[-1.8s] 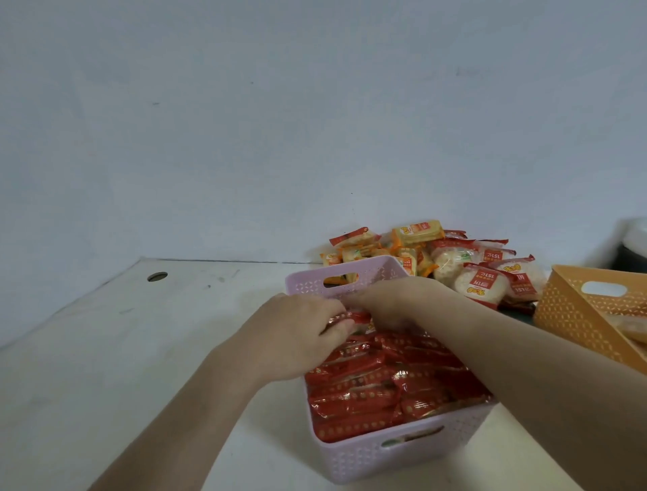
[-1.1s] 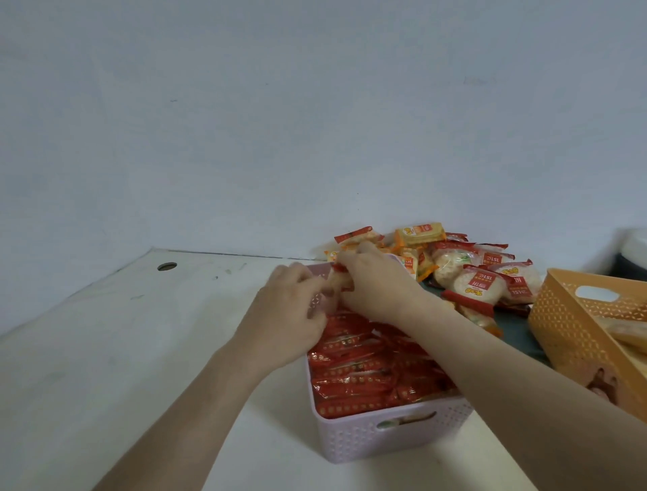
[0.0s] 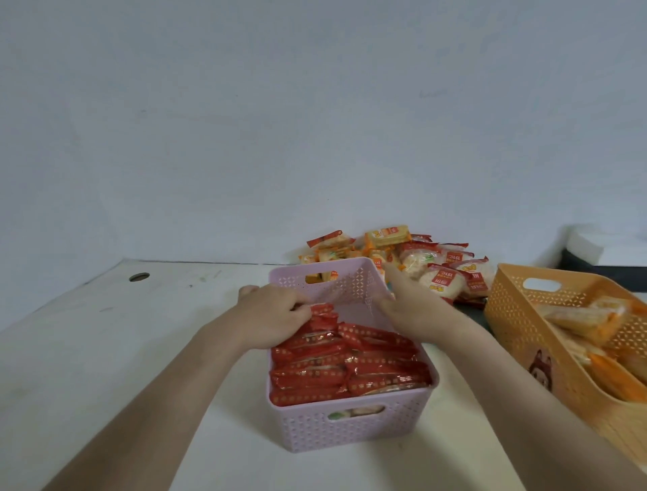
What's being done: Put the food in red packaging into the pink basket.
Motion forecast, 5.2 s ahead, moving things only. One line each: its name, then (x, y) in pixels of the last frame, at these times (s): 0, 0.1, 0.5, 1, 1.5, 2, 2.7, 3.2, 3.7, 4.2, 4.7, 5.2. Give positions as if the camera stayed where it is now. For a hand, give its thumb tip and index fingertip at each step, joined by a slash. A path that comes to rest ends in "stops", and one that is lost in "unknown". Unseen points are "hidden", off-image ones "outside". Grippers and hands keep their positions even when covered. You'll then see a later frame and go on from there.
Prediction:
bunch of red rice cracker packets: (443, 277) (443, 277) (443, 277) (446, 275) (444, 266) (443, 243) (405, 199) (368, 315) (365, 311) stops
red rice cracker packet: (417, 258) (417, 258) (417, 258) (430, 252) (414, 263) (404, 249) (349, 212) (298, 293) (301, 304) (301, 304) (306, 296) (314, 298)
red rice cracker packet: (328, 241) (328, 241) (328, 241) (328, 241) (328, 241) (328, 241) (328, 241) (328, 241) (365, 234) (409, 225) (356, 248) (339, 249)
left hand: (307, 300)/(295, 321) (313, 299)/(292, 320) (325, 293)/(293, 317) (426, 274)/(428, 273) (431, 287)/(434, 236) (407, 262)/(421, 227) (349, 241)/(372, 188) (279, 274)/(315, 272) (360, 237)/(363, 246) (368, 220)/(375, 206) (310, 286)/(312, 281) (328, 307)/(321, 290)
right hand: (377, 289)/(369, 265) (384, 304)/(371, 284) (393, 285)/(399, 285) (431, 289)/(472, 265) (421, 286)/(468, 263) (418, 262)/(445, 244) (367, 217)/(381, 192) (339, 275)/(345, 238) (390, 289)/(421, 262) (408, 217)/(418, 199) (356, 228)/(376, 231) (353, 240)/(352, 225)

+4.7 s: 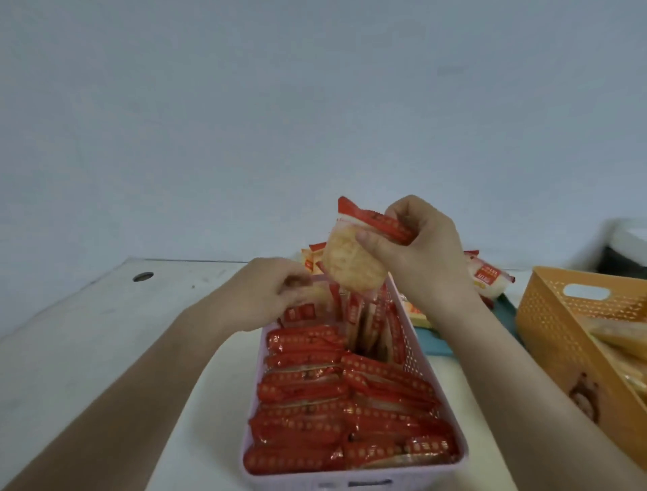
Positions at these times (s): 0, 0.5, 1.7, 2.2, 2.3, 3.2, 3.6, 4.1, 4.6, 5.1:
bunch of red rice cracker packets: (372, 324) (372, 324) (375, 326) (376, 317) (377, 319) (374, 325) (365, 340) (354, 342) (350, 341) (372, 347)
red rice cracker packet: (362, 250) (344, 251) hidden hidden hidden hidden hidden hidden hidden hidden
left hand: (309, 294)/(313, 288) (328, 321)/(321, 301) (380, 298)/(369, 293) (378, 306)/(361, 282) (373, 299)/(361, 280) (363, 346)/(400, 314) (349, 308)/(355, 288) (331, 323)/(333, 298) (335, 314)/(327, 322) (379, 240)/(388, 240)
right hand: (359, 231)/(383, 234) (357, 243)/(355, 226) (365, 317)/(376, 292) (385, 316)/(382, 279) (383, 311)/(378, 281) (384, 335)/(389, 316) (363, 312)/(363, 269) (333, 345)/(337, 330) (324, 343)/(346, 340) (428, 280)/(454, 256)

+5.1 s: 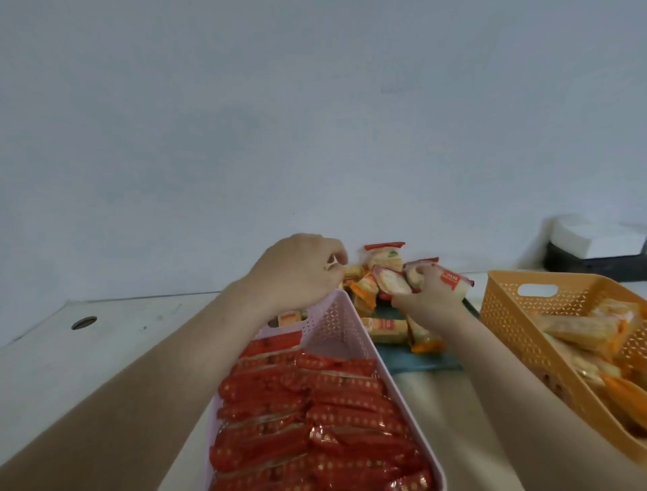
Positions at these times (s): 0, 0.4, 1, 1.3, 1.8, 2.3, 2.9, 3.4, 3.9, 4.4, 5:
bunch of red rice cracker packets: (406, 273) (414, 267) (409, 271) (414, 254) (346, 207) (263, 306) (291, 294) (384, 263) (414, 267) (363, 276) (328, 308)
left hand: (338, 261)/(348, 260) (393, 299)/(410, 284) (390, 277)/(397, 269) (405, 259)/(407, 252) (323, 206)/(323, 180) (247, 315)/(252, 266) (274, 285)/(265, 250) (315, 291)/(333, 283) (345, 319)/(360, 307) (343, 343)/(343, 340) (334, 335)/(300, 369)
right hand: (392, 296)/(415, 268) (411, 289)/(420, 256) (400, 288)/(432, 265) (410, 256)/(428, 247) (361, 198)/(345, 198) (324, 280)/(338, 283) (345, 279)/(325, 264) (386, 254)/(392, 232) (411, 260)/(409, 259) (366, 260)/(378, 248) (331, 299)/(345, 272)

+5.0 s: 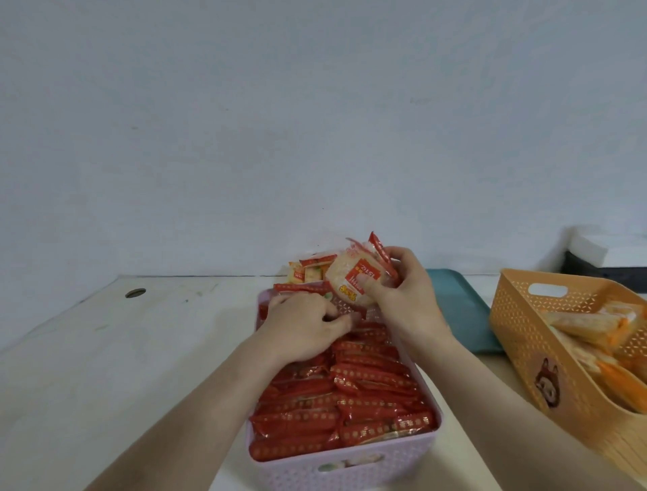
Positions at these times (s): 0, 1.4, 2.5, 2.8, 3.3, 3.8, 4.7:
pink perforated basket: (339, 395) (339, 395) (338, 392) (310, 375) (267, 389) (292, 374) (292, 374)
bunch of red rice cracker packets: (359, 274) (310, 301) (287, 307) stops
red rice cracker packet: (317, 261) (317, 261) (317, 261) (317, 261) (317, 261) (320, 256) (265, 299)
left hand: (358, 309)/(326, 337) (290, 303)/(299, 280) (275, 368)/(280, 337) (241, 371)/(270, 334) (220, 327)/(208, 303) (319, 266)/(317, 278) (259, 311)/(271, 308)
right hand: (357, 279)/(370, 256) (320, 289)/(312, 291) (367, 326)/(368, 315) (369, 321)/(351, 337) (312, 317)/(325, 329) (324, 278)/(320, 268) (284, 291)/(274, 292)

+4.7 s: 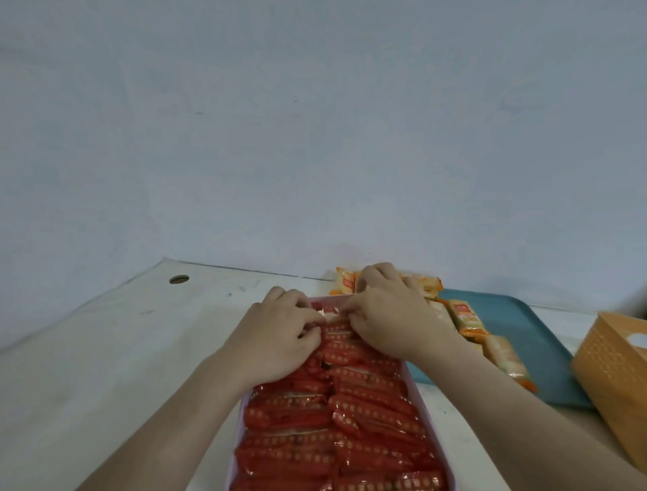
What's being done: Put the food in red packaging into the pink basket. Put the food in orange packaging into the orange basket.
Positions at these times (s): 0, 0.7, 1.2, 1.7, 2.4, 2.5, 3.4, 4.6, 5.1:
pink perforated basket: (339, 405) (333, 408) (245, 363) (273, 320) (287, 300) stops
orange perforated basket: (617, 375) (617, 375) (617, 375) (617, 375) (617, 375) (617, 375) outside (547, 448) (547, 448)
red rice cracker packet: (330, 312) (291, 319) (291, 319) (291, 319) hidden hidden hidden hidden hidden
orange snack packet: hidden hidden hidden hidden hidden hidden hidden (521, 427) (545, 396)
left hand: (322, 325)/(331, 320) (264, 376)/(289, 343) (205, 328)/(216, 301) (315, 351)/(313, 328) (405, 363)/(402, 352) (416, 379)/(405, 374) (633, 387)/outside (508, 451)/(509, 409) outside
right hand: (349, 305)/(334, 303) (382, 341)/(386, 374) (311, 321)/(305, 342) (349, 321)/(344, 341) (487, 357)/(513, 346) (487, 365)/(512, 350) outside/(635, 396) outside/(495, 410) (535, 404)/(543, 372)

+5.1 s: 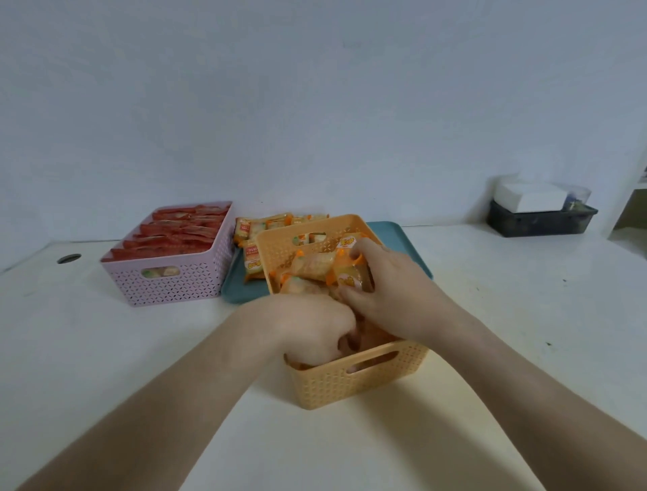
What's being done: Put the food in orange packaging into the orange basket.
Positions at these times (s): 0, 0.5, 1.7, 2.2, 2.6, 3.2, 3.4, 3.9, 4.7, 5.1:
orange perforated basket: (342, 309) (342, 309) (342, 309) (316, 294) (314, 294) (321, 295) stops
orange snack packet: (350, 275) (365, 290) hidden (381, 305) (378, 309) (373, 315) stops
orange snack packet: hidden (329, 310) (366, 332) (332, 322) (333, 317) (321, 323) stops
orange snack packet: (301, 286) (301, 286) (301, 286) (301, 286) (301, 286) (296, 247) (294, 240) (267, 214) (274, 298) (281, 300)
orange snack packet: hidden hidden hidden hidden hidden (316, 292) (316, 292) (312, 296) (319, 281) (311, 272)
left hand: (353, 360)/(350, 357) (330, 327)/(334, 296) (382, 339)/(337, 346) (341, 321)/(318, 329) (329, 302)/(298, 333) (292, 291)/(310, 279) (295, 289)/(304, 268) (276, 221)/(280, 203) (286, 302)/(289, 301) (322, 299)/(324, 282)
right hand: (335, 280)/(343, 257) (354, 274)/(353, 266) (354, 290)/(347, 288) (363, 302)/(359, 308) (351, 297)/(342, 298) (335, 294)/(337, 294) (334, 288)/(327, 284) (316, 292)/(294, 272) (315, 292)/(294, 278) (320, 290)/(300, 268)

